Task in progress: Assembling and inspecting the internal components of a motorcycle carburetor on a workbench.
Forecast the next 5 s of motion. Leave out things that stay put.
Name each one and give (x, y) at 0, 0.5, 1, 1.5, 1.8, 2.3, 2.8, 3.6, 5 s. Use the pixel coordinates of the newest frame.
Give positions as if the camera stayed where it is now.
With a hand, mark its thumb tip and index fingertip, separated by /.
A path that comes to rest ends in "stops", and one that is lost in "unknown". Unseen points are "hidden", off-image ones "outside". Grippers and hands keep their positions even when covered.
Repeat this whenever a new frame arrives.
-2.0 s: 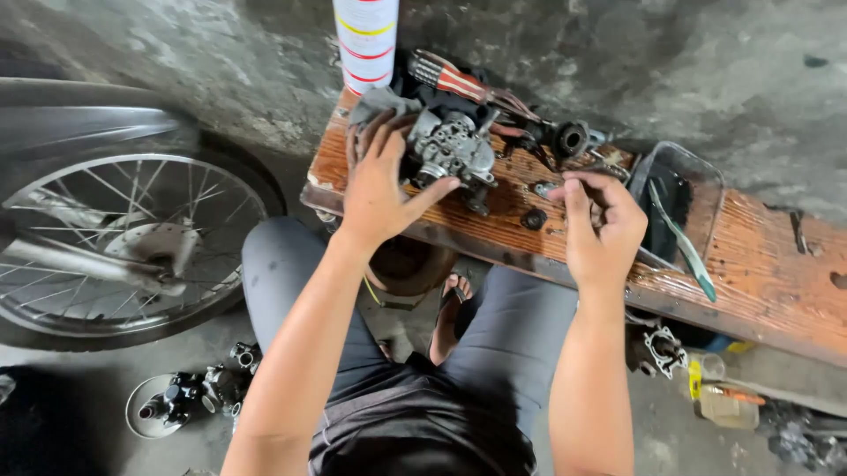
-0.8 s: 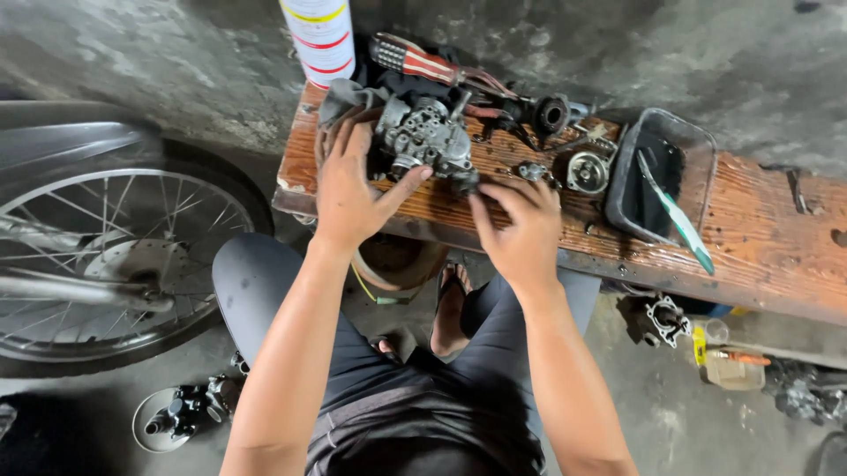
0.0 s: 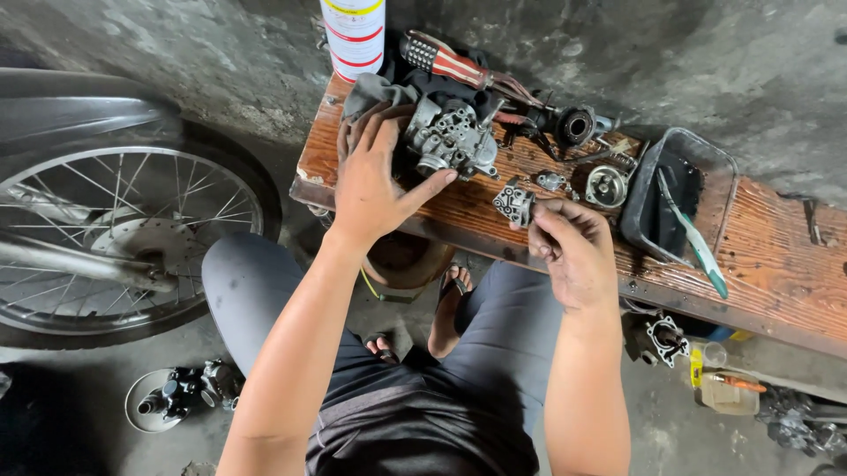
gray cloth rag: (373, 97) (374, 107) (351, 153) (352, 183) (366, 156) (323, 180) (340, 180) (334, 167) (339, 170)
small silver carburetor cover: (513, 205) (501, 187) (407, 159) (345, 151) (335, 144) (323, 145) (309, 153) (297, 149) (277, 164)
left hand: (459, 173)/(414, 120) (364, 134)/(362, 102) (303, 167)/(306, 143) (340, 183)/(334, 196) (329, 172)/(321, 150) (305, 161)/(302, 155) (327, 169)/(296, 132) (281, 160)/(274, 123) (254, 167)/(250, 137)
right hand: (534, 209)/(533, 215) (518, 200)/(523, 195) (418, 178)/(423, 167) (358, 178)/(365, 174) (344, 169)/(350, 168) (312, 172)/(332, 132) (312, 175)/(318, 140) (327, 159)/(326, 147) (315, 188)/(316, 167)

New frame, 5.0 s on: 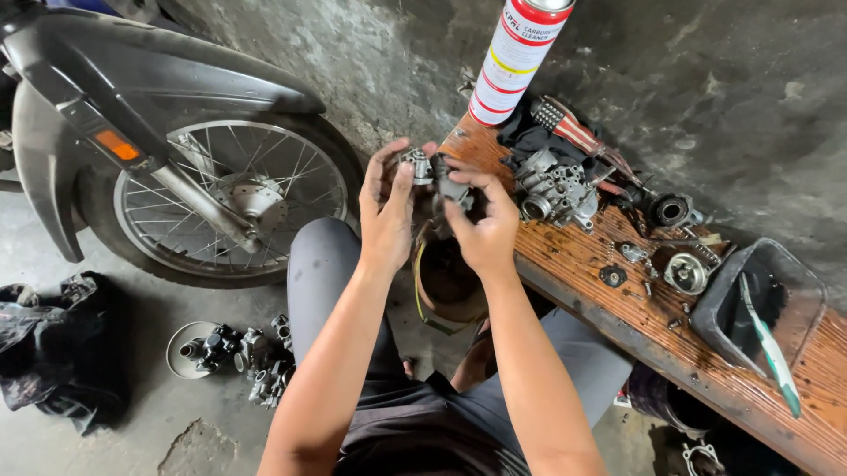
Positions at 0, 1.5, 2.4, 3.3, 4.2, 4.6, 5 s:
gray cloth rag: (455, 188) (462, 197) (458, 204) (462, 168) (465, 155) (463, 156) (472, 156)
small silver carburetor cover: (418, 167) (438, 186) (436, 174) (437, 155) (446, 125) (445, 125) (453, 131)
left hand: (410, 162)/(413, 139) (444, 192)/(441, 164) (433, 186)/(426, 164) (435, 166)/(423, 141) (444, 127)/(434, 111) (446, 130)/(435, 113) (448, 134)/(439, 114)
right hand: (444, 193)/(451, 177) (458, 177)/(445, 169) (440, 188)/(440, 184) (447, 174)/(448, 170) (453, 137)/(456, 136) (458, 136)/(461, 136) (468, 141)/(470, 136)

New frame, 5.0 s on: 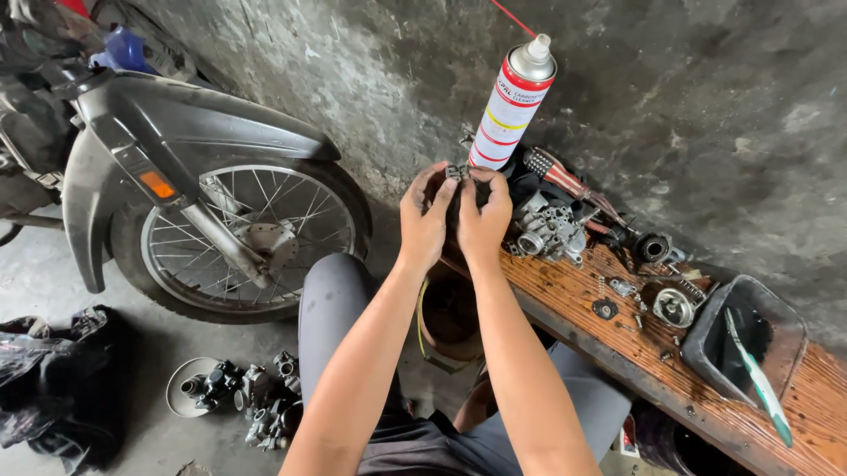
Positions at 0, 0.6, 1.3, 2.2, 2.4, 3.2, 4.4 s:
gray cloth rag: (472, 196) (473, 194) (466, 197) (469, 205) (467, 206) (483, 199) (588, 272)
small silver carburetor cover: (455, 175) (452, 176) (445, 174) (452, 188) (454, 195) (596, 266) hidden
left hand: (451, 176)/(443, 160) (445, 182)/(440, 163) (437, 178)/(432, 160) (441, 172)/(455, 166) (443, 173)/(457, 185) (484, 216)/(483, 193) (566, 242)/(554, 167)
right hand: (469, 183)/(470, 179) (466, 182)/(470, 178) (462, 182)/(460, 174) (448, 205)/(457, 166) (447, 211)/(454, 170) (583, 270)/(615, 256) (636, 236)/(632, 223)

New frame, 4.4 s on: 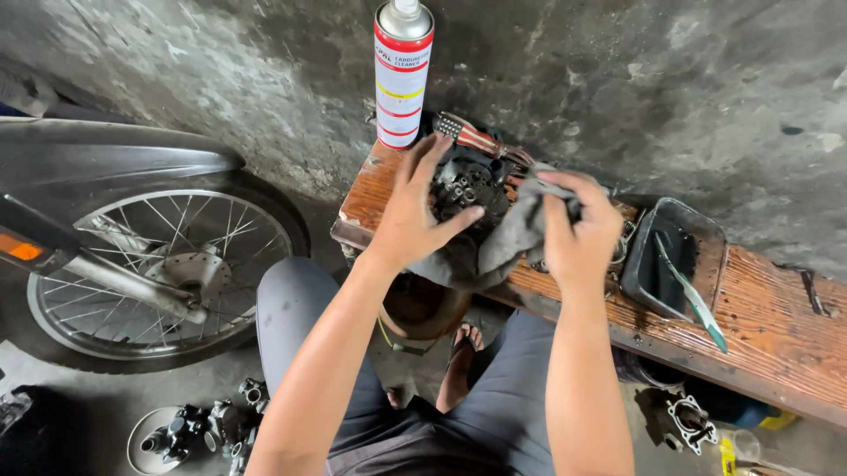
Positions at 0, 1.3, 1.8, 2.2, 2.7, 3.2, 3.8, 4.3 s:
gray cloth rag: (510, 238) (474, 238) (477, 235) (475, 233) stops
left hand: (480, 213)/(449, 136) (476, 228)/(455, 155) stops
right hand: (548, 191)/(541, 178) (469, 182)/(466, 182) (475, 186)/(474, 164) (466, 175)/(471, 160) (469, 173)/(481, 159) (466, 171)/(479, 162) stops

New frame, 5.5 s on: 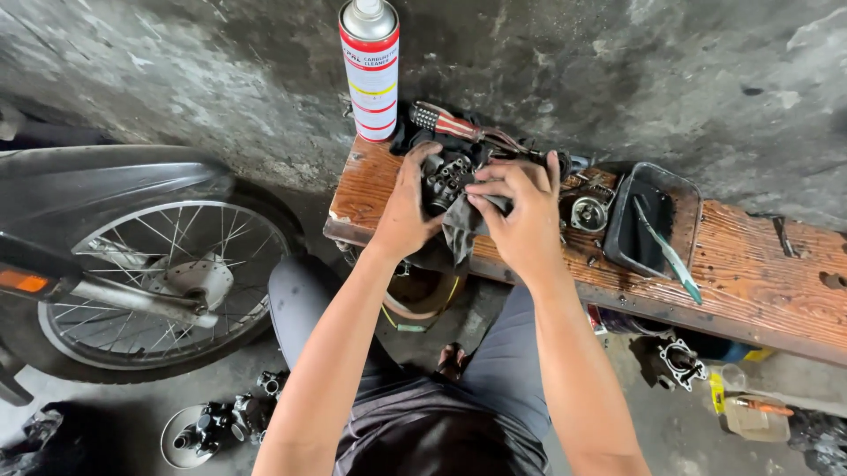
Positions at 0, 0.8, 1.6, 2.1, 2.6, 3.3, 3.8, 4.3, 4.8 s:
gray cloth rag: (463, 222) (472, 253) (414, 231) (374, 181) stops
small silver carburetor cover: hidden hidden (497, 218) (509, 198) (458, 176) (453, 178) (450, 181) (452, 180) (452, 193)
silver carburetor body: (450, 180) (456, 184) (453, 183) (454, 184) (446, 196) stops
left hand: (456, 214)/(440, 144) (465, 203)/(435, 140) (419, 183)/(383, 136) (466, 213)/(438, 139) (467, 224)/(438, 154) (464, 221)/(435, 154) (459, 217)/(431, 149) (456, 222)/(437, 158) (455, 228)/(439, 154)
right hand: (468, 193)/(476, 184) (461, 224)/(473, 210) (482, 229)/(504, 205) (494, 203)/(515, 182) (450, 186)/(450, 165) (450, 171)/(457, 161) (455, 193)/(451, 160) (457, 193)/(451, 158) (460, 207)/(456, 171)

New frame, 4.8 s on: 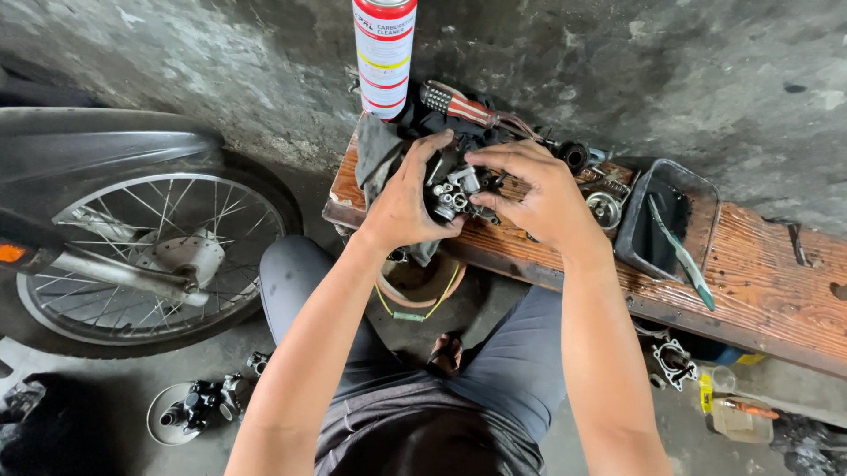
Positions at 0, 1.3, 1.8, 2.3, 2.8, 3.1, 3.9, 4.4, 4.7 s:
small silver carburetor cover: (463, 181) (465, 184) (461, 160) (470, 152) (473, 149) (471, 150) (469, 151) (467, 159) (468, 173)
silver carburetor body: (457, 188) (454, 190) (455, 178) (470, 172) (475, 169) (473, 169) (471, 170) (467, 175) (464, 184)
small metal screw: hidden hidden hidden (605, 258) (605, 258) (599, 249) (580, 222) (552, 208) (523, 187)
left hand: (462, 218)/(450, 138) (463, 220)/(462, 144) (463, 203)/(462, 140) (476, 200)/(467, 136) (478, 193)/(465, 133) (479, 192)/(467, 133) (477, 193)/(464, 133) (474, 199)/(466, 142) (468, 208)/(473, 158)
right hand: (470, 197)/(468, 157) (473, 197)/(476, 165) (554, 165)/(556, 138) (626, 281)/(607, 279) (598, 270)/(585, 277) (596, 236)/(592, 238) (580, 228)/(590, 212) (551, 218)/(558, 211) (520, 194)/(529, 184)

